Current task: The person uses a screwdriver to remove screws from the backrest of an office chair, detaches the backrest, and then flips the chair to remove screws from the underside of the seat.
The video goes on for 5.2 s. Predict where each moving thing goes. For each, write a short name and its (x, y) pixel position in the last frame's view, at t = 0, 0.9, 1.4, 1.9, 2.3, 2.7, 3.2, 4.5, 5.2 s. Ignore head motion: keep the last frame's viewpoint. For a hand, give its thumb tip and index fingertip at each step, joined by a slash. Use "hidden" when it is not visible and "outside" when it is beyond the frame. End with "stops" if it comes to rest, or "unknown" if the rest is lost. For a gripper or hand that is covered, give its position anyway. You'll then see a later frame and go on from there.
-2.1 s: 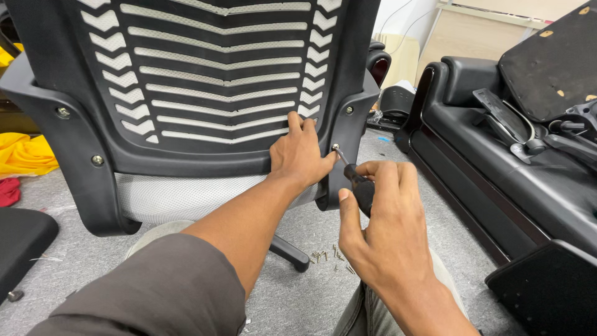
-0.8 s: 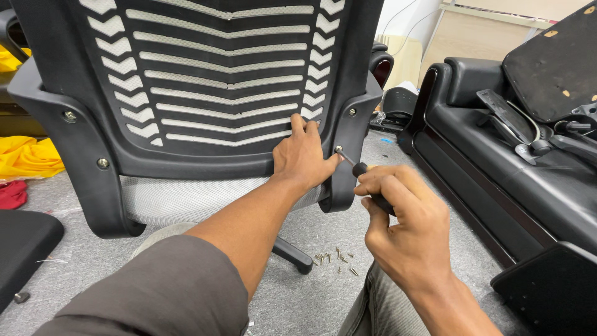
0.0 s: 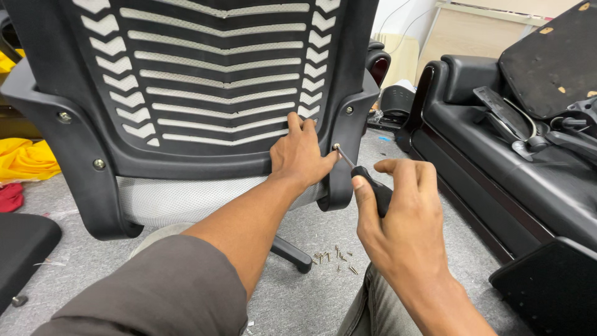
black-handled screwdriver: (360, 175) (364, 167) (364, 170) (361, 172) (361, 170) (361, 167) (362, 171) (360, 159) (361, 164)
right hand: (362, 184)/(383, 166) (372, 191)/(380, 166) (363, 187)/(376, 171) (362, 194)/(374, 176) (376, 207)/(358, 183) (381, 202)/(369, 181) (362, 196)/(366, 178) (364, 186)/(356, 168) (372, 198)/(356, 177)

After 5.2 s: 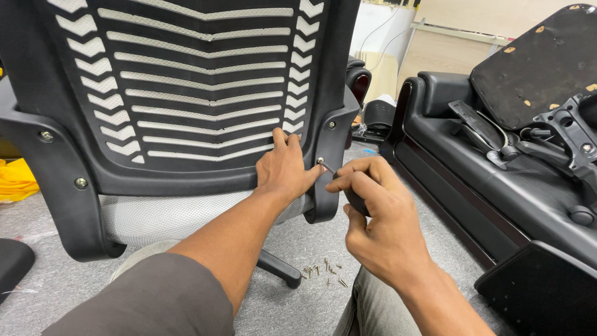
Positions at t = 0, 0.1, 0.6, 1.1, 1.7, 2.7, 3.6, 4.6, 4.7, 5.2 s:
right hand: (351, 209)/(335, 190) (342, 203)/(342, 182) (363, 212)/(343, 193) (360, 190)/(355, 172) (362, 190)/(361, 174) (350, 201)/(354, 189) (351, 179)/(371, 157) (351, 204)/(350, 181) (347, 188)/(356, 173) (343, 186)/(351, 164)

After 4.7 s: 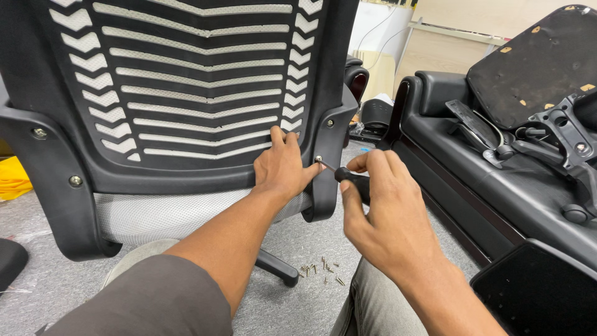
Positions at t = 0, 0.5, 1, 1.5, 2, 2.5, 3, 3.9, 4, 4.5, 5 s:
black-handled screwdriver: (342, 175) (341, 167) (342, 166) (338, 169) (338, 175) (337, 171) (341, 166) (343, 166) (341, 167) (340, 163) (341, 160)
right hand: (347, 186)/(356, 171) (343, 184)/(352, 162) (348, 188)/(350, 161) (343, 190)/(342, 167) (348, 201)/(335, 172) (351, 200)/(336, 183) (352, 190)/(349, 162) (351, 185)/(351, 166) (356, 192)/(344, 175) (357, 187)/(348, 169) (356, 178)/(359, 155)

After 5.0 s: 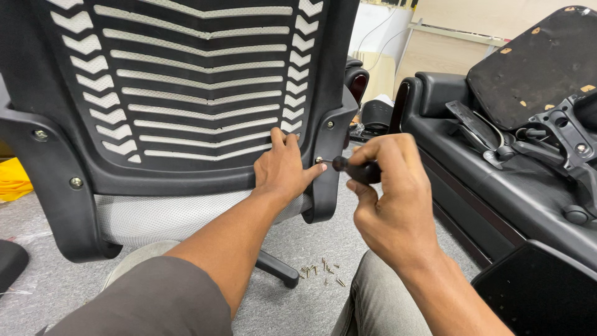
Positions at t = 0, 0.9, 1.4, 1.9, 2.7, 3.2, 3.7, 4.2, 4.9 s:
black-handled screwdriver: (341, 163) (346, 170) (344, 178) (347, 175) (344, 181) (291, 224) (270, 210) (269, 206) (273, 214)
left hand: (325, 170)/(292, 143) (327, 177)/(291, 141) (328, 176)/(291, 141) (328, 176)/(293, 141) (235, 154)/(222, 144) (151, 161)/(123, 198) (147, 148)/(147, 181) (151, 148)/(148, 182) (149, 146)/(139, 182)
right hand: (356, 182)/(359, 159) (354, 180)/(364, 165) (344, 191)/(357, 177) (370, 202)/(346, 197) (374, 142)/(374, 154) (284, 168)/(290, 174) (282, 152)/(284, 164) (277, 146)/(281, 166) (275, 146)/(273, 173)

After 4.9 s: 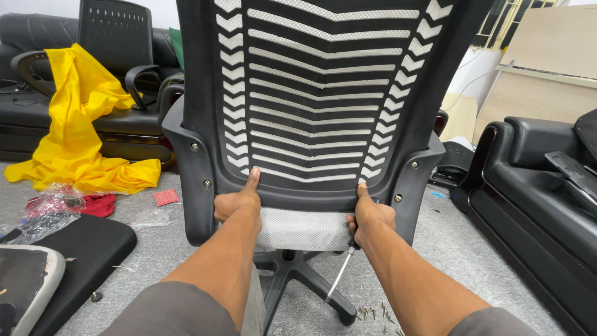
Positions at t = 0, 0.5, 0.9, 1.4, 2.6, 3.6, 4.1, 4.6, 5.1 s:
black-handled screwdriver: (353, 247) (376, 253) (425, 236) (433, 244) (462, 181) (436, 138) (436, 140) (442, 208) (432, 272)
black and white mesh office chair: (306, 171) (308, 172) (306, 171) (308, 173) (307, 173) (308, 175) (308, 172) (307, 176) (303, 188)
left hand: (258, 172)/(243, 200) (276, 177)/(231, 208) (277, 176)/(248, 206) (224, 167)/(182, 170) (216, 123)/(199, 117) (220, 127)/(195, 116) (220, 140)/(196, 110) (230, 149)/(174, 118) (339, 232)/(337, 221)
right hand: (362, 183)/(357, 208) (353, 192)/(358, 215) (397, 188)/(421, 195) (384, 186)/(414, 205) (412, 141)/(425, 134) (404, 143)/(422, 145) (405, 145)/(421, 139) (407, 152)/(437, 144) (443, 210)/(438, 218)

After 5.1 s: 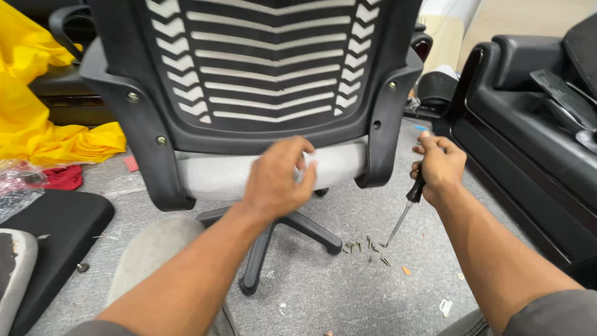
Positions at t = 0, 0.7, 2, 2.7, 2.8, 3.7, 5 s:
black-handled screwdriver: (413, 198) (387, 276) (333, 279) (325, 284) (324, 282) (327, 267) (355, 267)
left hand: (313, 166)/(310, 154) (361, 285)/(347, 277) (337, 281)/(329, 299) (331, 284)/(322, 302) (330, 283)/(321, 300) (331, 268)/(325, 284) (358, 269)/(344, 280)
right hand: (423, 134)/(419, 143) (405, 239)/(403, 249) (396, 320)/(403, 327) (367, 334)/outside (367, 334)/outside (381, 247)/(380, 250) (360, 263)/(358, 264)

